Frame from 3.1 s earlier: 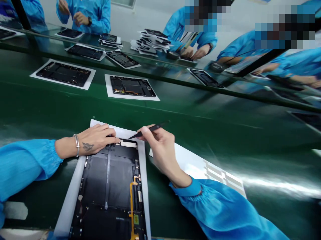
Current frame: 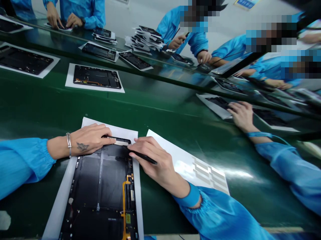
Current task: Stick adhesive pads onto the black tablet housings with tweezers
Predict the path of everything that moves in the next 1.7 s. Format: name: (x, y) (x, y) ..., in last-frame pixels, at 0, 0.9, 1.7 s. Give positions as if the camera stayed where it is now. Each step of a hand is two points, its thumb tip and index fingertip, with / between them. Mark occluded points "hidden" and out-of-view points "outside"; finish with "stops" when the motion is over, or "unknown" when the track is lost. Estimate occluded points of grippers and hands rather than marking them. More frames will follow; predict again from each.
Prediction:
black tweezers: (142, 156) (132, 137) (124, 140)
right hand: (131, 153)/(124, 152) (131, 138)/(124, 141) (130, 142)/(128, 146)

